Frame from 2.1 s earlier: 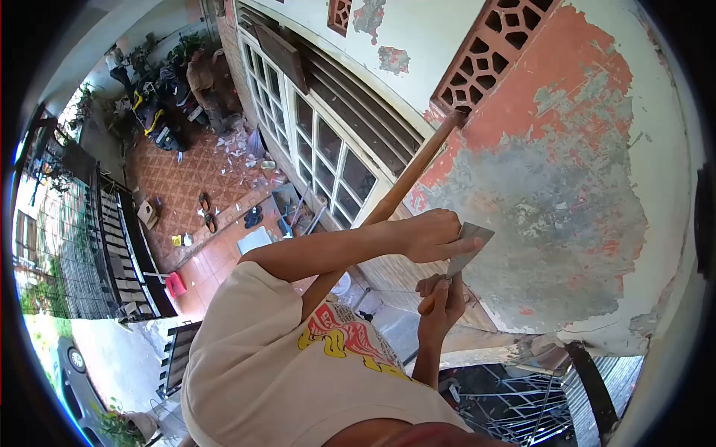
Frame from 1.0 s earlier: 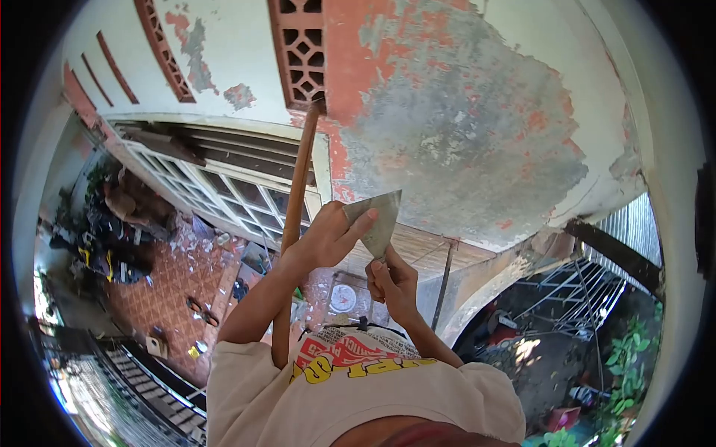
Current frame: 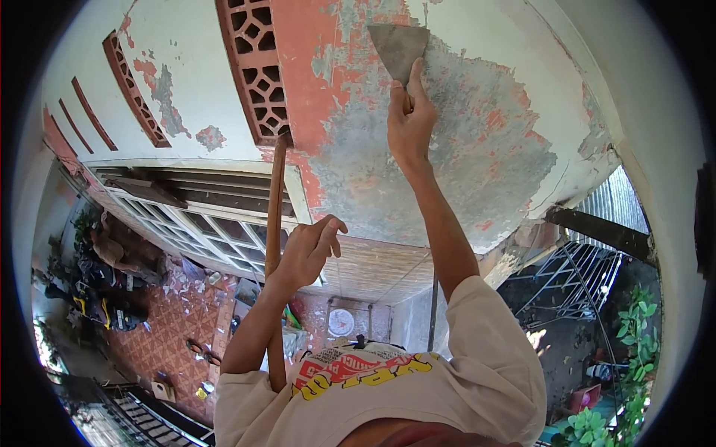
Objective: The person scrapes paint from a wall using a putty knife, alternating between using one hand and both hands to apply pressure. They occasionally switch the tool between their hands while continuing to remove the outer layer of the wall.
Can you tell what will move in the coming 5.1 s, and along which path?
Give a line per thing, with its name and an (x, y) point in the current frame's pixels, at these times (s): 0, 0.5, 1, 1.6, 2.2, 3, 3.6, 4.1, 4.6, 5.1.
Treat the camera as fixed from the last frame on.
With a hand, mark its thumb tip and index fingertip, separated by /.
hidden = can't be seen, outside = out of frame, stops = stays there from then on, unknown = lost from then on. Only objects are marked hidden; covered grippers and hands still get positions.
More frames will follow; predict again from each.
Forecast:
metal putty knife with wooden handle: (402, 69) (407, 65) (408, 67) (405, 56) (399, 55) (404, 62) (403, 55) (397, 56) (395, 61) (392, 53)
left hand: (332, 217)/(343, 232) (334, 219)/(343, 233) (338, 225)/(344, 238) (340, 226)/(345, 238) (343, 230)/(344, 240) (341, 232)/(344, 239) stops
right hand: (395, 86)/(418, 62) (403, 83)/(419, 62) (406, 86)/(423, 62) (404, 76)/(420, 52) (397, 73)/(412, 51) (406, 80)/(421, 58) (404, 75)/(417, 52) (398, 73)/(412, 49) (395, 79)/(408, 57) (394, 73)/(408, 52)

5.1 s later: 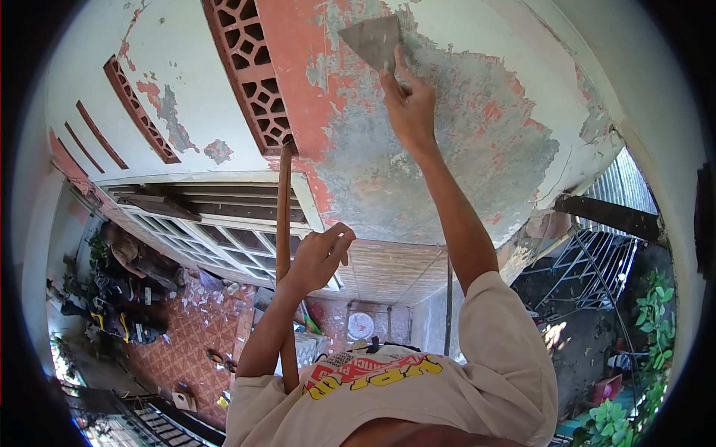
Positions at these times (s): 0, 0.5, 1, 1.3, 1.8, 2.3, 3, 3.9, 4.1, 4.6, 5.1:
metal putty knife with wooden handle: (379, 56) (378, 47) (374, 51) (374, 52) (378, 54) (377, 297) (410, 305) (382, 274) (377, 275) (363, 274) (359, 273)
left hand: (349, 236)/(350, 240) (347, 235)/(350, 239) (349, 235)/(350, 239) (347, 237)/(348, 238) (347, 236)/(348, 240) (353, 242)/(349, 244) (352, 248)/(350, 247) (364, 259)/(360, 241) (364, 264)/(362, 244) (355, 258)/(348, 253) (352, 256)/(342, 258)
right hand: (383, 75)/(395, 53) (380, 64)/(392, 43) (378, 69)/(390, 45) (376, 69)/(390, 48) (379, 70)/(395, 50) (377, 308)/(382, 315) (411, 317)/(414, 320) (380, 290)/(378, 296) (376, 293)/(378, 298) (361, 292)/(366, 296) (357, 291)/(357, 290)

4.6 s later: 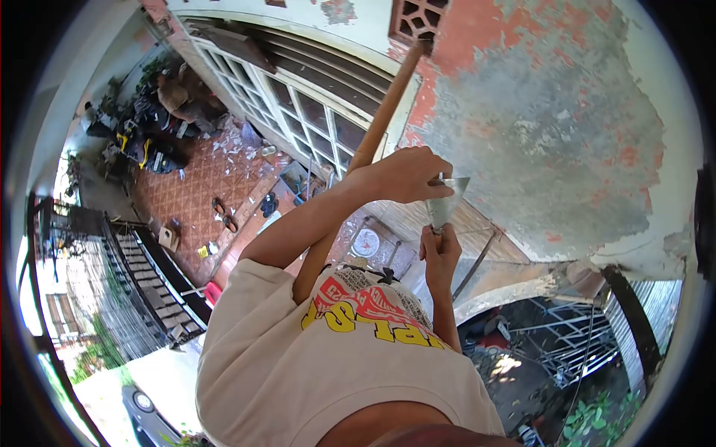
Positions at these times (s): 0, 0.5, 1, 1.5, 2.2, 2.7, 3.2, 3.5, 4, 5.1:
metal putty knife with wooden handle: (441, 212) (438, 208) (435, 205) (438, 208) (439, 214) (436, 213) (457, 193) (574, 141) (593, 45) (597, 34)
left hand: (449, 193)/(440, 183) (448, 189)/(433, 184) (448, 187)/(435, 180) (448, 193)/(433, 187) (451, 199)/(442, 190) (449, 199)/(441, 189) (460, 169)/(455, 156) (450, 162)/(450, 139) (444, 169)/(450, 157) (447, 174)/(448, 161)
right hand: (425, 227)/(426, 234) (422, 224)/(421, 222) (445, 228)/(445, 215) (424, 226)/(417, 229) (421, 226)/(419, 229) (417, 226)/(414, 232) (451, 209)/(437, 222) (570, 155)/(576, 147) (584, 60)/(608, 53) (587, 47)/(610, 45)

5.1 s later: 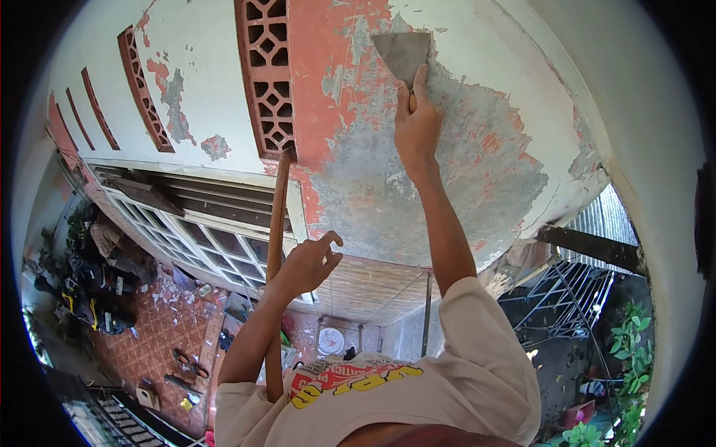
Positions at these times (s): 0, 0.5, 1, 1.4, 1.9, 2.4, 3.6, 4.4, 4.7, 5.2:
metal putty knife with wooden handle: (406, 70) (412, 63) (403, 76) (407, 62) (411, 66) (400, 75) (402, 97) (363, 256) (396, 271) (387, 287)
right hand: (401, 89)/(421, 71) (410, 80)/(429, 62) (401, 92)/(420, 73) (401, 76)/(423, 60) (407, 81)/(428, 64) (398, 91)/(416, 73) (399, 114)/(418, 89) (364, 271)/(370, 256) (392, 286)/(403, 271) (386, 300)/(394, 284)

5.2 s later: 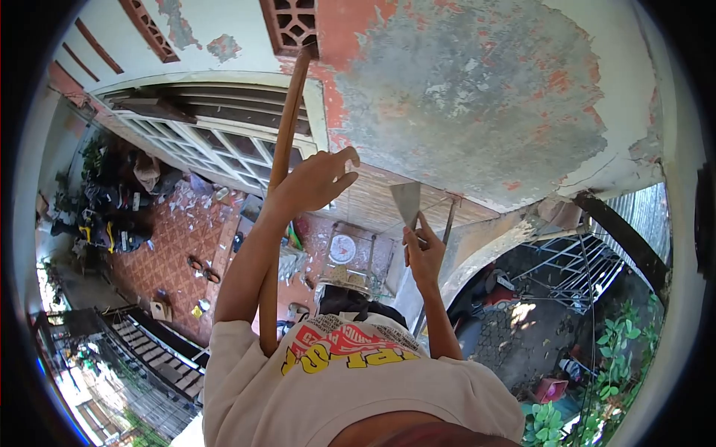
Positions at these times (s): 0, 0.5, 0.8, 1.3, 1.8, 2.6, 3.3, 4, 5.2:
metal putty knife with wooden handle: (409, 215) (390, 190) (389, 190) (417, 150) outside outside outside outside outside
left hand: (354, 176)/(351, 163) (354, 177)/(354, 165) (354, 175)/(354, 161) (393, 143)/(387, 126) outside outside outside outside outside
right hand: (406, 230)/(417, 211) (386, 210)/(403, 186) (390, 211)/(408, 184) (412, 175)/(434, 144) outside outside outside outside outside

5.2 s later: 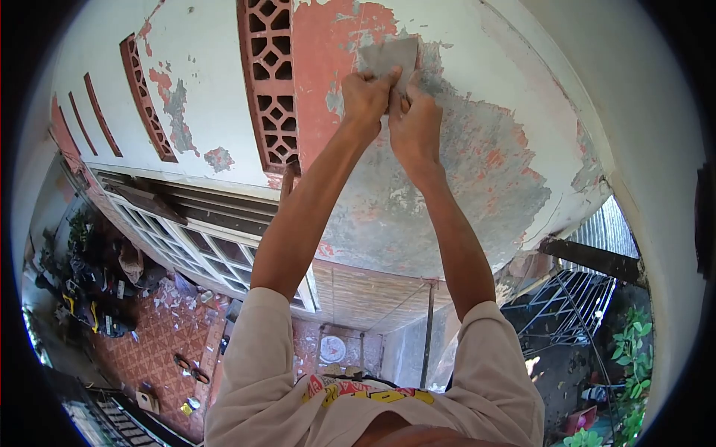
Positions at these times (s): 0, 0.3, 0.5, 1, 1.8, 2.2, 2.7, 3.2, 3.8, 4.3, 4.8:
metal putty knife with wooden handle: (395, 69) (396, 65) (395, 77) (395, 75) (397, 64) (396, 63) (395, 68) (392, 64) (391, 60) (389, 67) (383, 59)
left hand: (399, 69)/(393, 82) (400, 66)/(396, 78) (401, 76)/(397, 88) (400, 76)/(397, 87) (402, 66)/(399, 77) (400, 63)/(398, 74) (398, 69)/(396, 80) (396, 64)/(394, 75) (395, 59)/(392, 72) (392, 66)/(389, 78) (386, 60)/(385, 70)
right hand: (391, 89)/(399, 85) (399, 85)/(407, 79) (397, 96)/(410, 85) (396, 105)/(407, 78) (400, 92)/(406, 76) (396, 86)/(401, 75) (400, 88)/(402, 85) (397, 86)/(399, 83) (400, 81)/(400, 74) (390, 85)/(392, 75) (387, 78)/(388, 79)

